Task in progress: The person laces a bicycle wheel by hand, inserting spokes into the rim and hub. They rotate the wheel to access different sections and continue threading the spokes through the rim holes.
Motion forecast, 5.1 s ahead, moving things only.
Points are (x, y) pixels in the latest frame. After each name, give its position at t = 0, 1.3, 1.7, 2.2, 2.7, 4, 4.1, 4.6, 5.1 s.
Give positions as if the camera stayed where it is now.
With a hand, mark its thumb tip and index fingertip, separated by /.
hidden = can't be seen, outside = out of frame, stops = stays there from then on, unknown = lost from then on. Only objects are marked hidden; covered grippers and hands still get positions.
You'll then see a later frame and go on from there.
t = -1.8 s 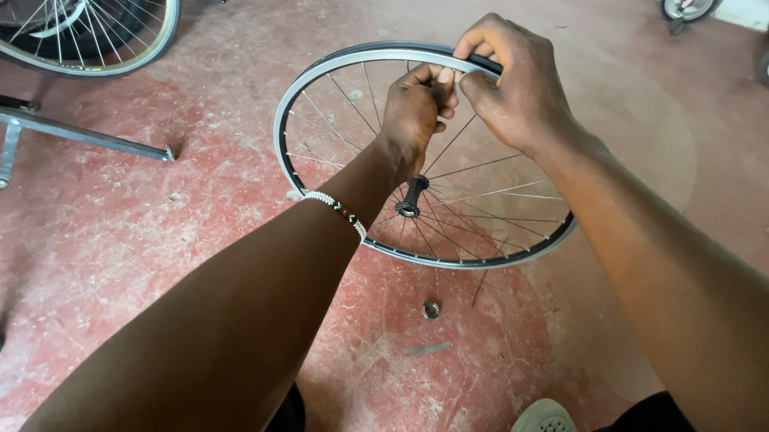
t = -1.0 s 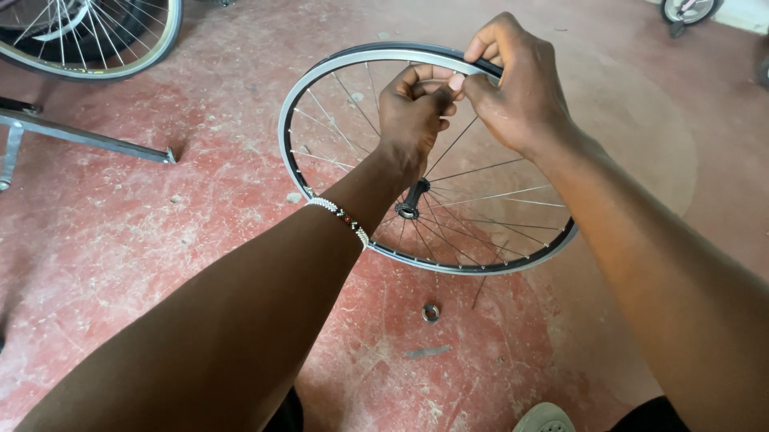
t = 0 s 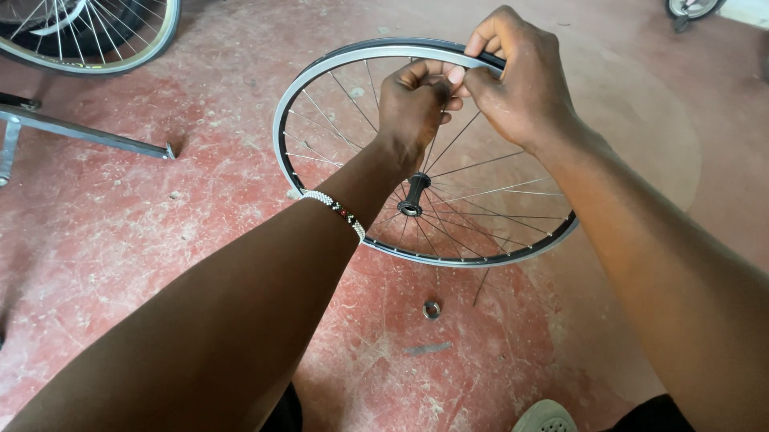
right hand: (466, 71)/(474, 55) (475, 67)/(475, 53) (475, 72)/(478, 54) (474, 64)/(476, 50) (479, 65)/(474, 48) (488, 67)/(480, 42) (487, 65)/(480, 41) (477, 64)/(475, 42) (491, 63)/(477, 43)

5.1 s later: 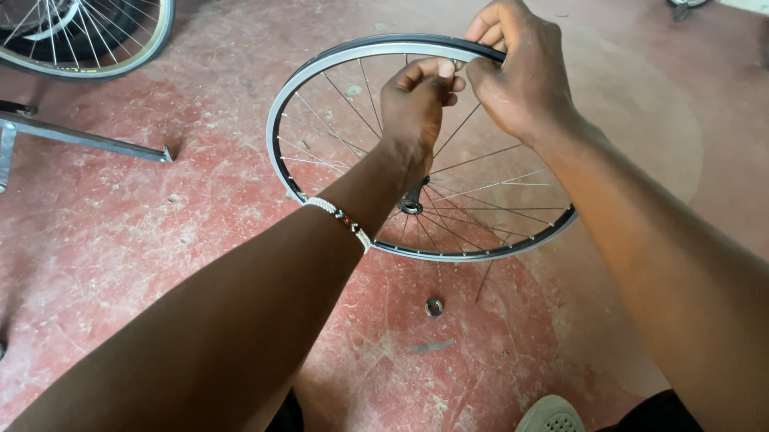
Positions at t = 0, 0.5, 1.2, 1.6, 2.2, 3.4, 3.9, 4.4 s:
black and silver bicycle wheel without tire: (422, 154) (420, 154) (425, 155) (419, 165) (403, 159) (406, 139) (405, 139) (421, 131)
small silver spoke nipple: hidden hidden hidden (435, 253) (435, 253) (433, 234) hidden hidden
left hand: (448, 73)/(454, 68) (454, 72)/(456, 70) (469, 83)/(455, 101) (444, 53)/(413, 77) (419, 49)/(378, 77) (407, 41)/(390, 54) (407, 33)/(378, 58) (406, 52)/(386, 61)
right hand: (486, 60)/(471, 40) (477, 62)/(468, 41) (489, 74)/(478, 47) (537, 66)/(556, 0) (482, 252)/(488, 268) (434, 257)/(433, 255) (447, 275)/(440, 281) (514, 162)/(504, 175)

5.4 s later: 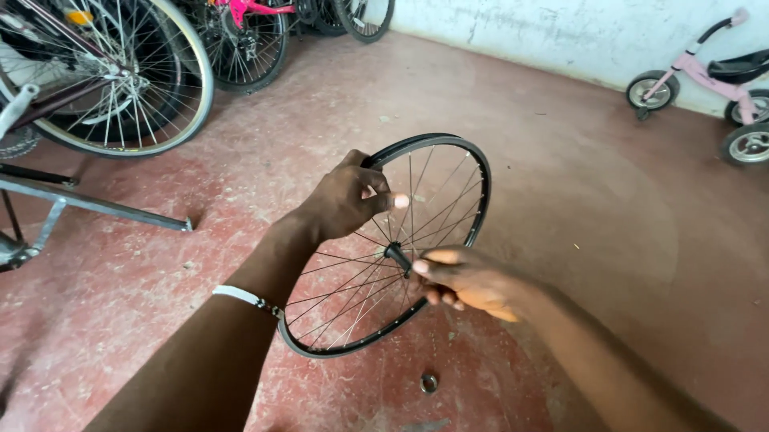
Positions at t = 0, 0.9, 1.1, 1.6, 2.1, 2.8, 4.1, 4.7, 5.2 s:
black and silver bicycle wheel without tire: (387, 246) (405, 255) (401, 251) (402, 248) (393, 248) (396, 251) (395, 252) (380, 257) (374, 261)
thin metal spoke: hidden (427, 235) (423, 231) (422, 228) (417, 205) (408, 216) (407, 212) (390, 218) (385, 206)
left hand: (396, 202)/(387, 203) (394, 217)/(400, 216) (389, 216)/(395, 212) (386, 210)/(391, 209) (376, 170)/(377, 179) (373, 163)/(373, 172) (363, 161)/(373, 167) (358, 157)/(368, 168) (355, 152)/(369, 165)
right hand: (417, 263)/(417, 284) (449, 245)/(456, 272) (450, 245)/(454, 269) (448, 243)/(451, 261) (454, 234)/(434, 237) (435, 245)/(420, 242) (436, 242)/(420, 254) (415, 247)/(400, 261) (403, 240)/(407, 262)

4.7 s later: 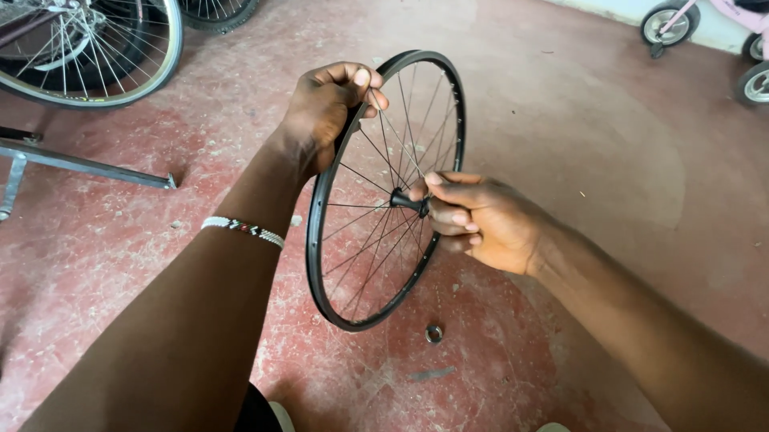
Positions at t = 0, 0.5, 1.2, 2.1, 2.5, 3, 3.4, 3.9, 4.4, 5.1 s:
black and silver bicycle wheel without tire: (389, 193) (382, 199) (391, 200) (373, 204) (377, 202) (380, 200) (380, 200) (382, 198) stops
thin metal spoke: (402, 146) (396, 133) (394, 124) (447, 215) (450, 233) (445, 233) (446, 236) (448, 237) (444, 235) (427, 230)
left hand: (364, 73)/(377, 86) (360, 67)/(377, 83) (347, 58)/(374, 65) (367, 111)/(344, 87) (363, 99)/(353, 91) (365, 100)/(357, 89) (369, 100)/(360, 89) (371, 100)/(361, 87) (373, 101)/(365, 89) (377, 101)/(373, 85)
right hand: (433, 178)/(415, 195) (416, 173)/(422, 197) (417, 171)/(414, 182) (476, 222)/(476, 216) (482, 246)/(472, 246) (473, 254)/(464, 252) (476, 252)/(466, 253) (478, 244)/(469, 247) (472, 244)/(467, 249) (438, 231)/(435, 232)

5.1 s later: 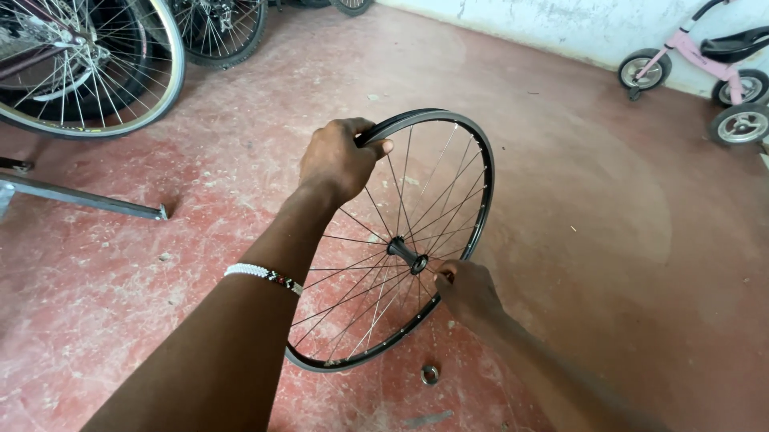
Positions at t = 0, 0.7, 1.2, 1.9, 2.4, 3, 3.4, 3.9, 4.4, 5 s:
thin metal spoke: (430, 270) (441, 275) (433, 274) (428, 279) (424, 273) (431, 265) (431, 272) (434, 282) (421, 260) (432, 239)
left hand: (384, 151)/(379, 134) (387, 145)/(380, 131) (386, 146)/(381, 134) (383, 146)/(379, 141) (389, 153)/(392, 139) (387, 148)/(385, 133) (390, 152)/(390, 136) (391, 155)/(391, 139) (395, 158)/(398, 142) (393, 153)/(390, 145)
right hand: (441, 272)/(438, 272) (452, 280)/(442, 280) (435, 276)/(436, 273) (431, 286)/(432, 283) (425, 271)/(428, 275) (429, 260)/(443, 266) (432, 267)/(435, 266) (431, 272)/(435, 274) (425, 245)/(427, 252) (439, 215)/(440, 226)

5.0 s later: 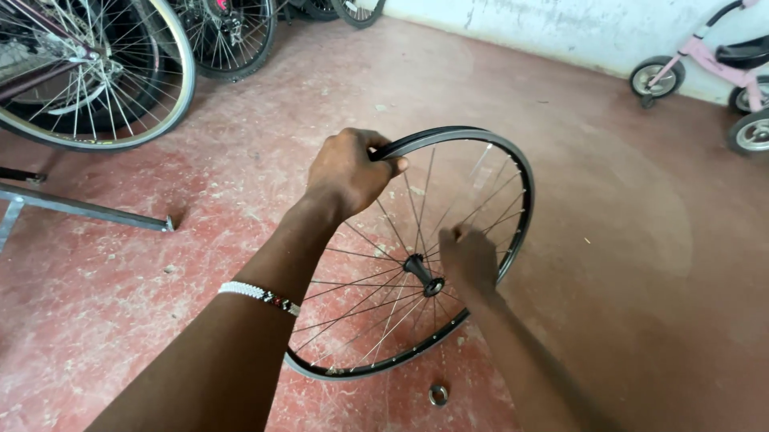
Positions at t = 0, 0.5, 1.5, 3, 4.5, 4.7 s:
thin metal spoke: (441, 253) (457, 236) (440, 233) (432, 234) hidden hidden
left hand: (400, 170)/(397, 160) (430, 168)/(418, 157) (434, 177)/(420, 177) (429, 151)/(436, 171) (446, 159)/(448, 179) (443, 161)/(451, 178)
right hand: (448, 229)/(448, 240) (467, 190)/(460, 202) (453, 158)/(457, 171) (461, 200)/(451, 195) (464, 153)/(475, 156) (466, 157)/(478, 168)

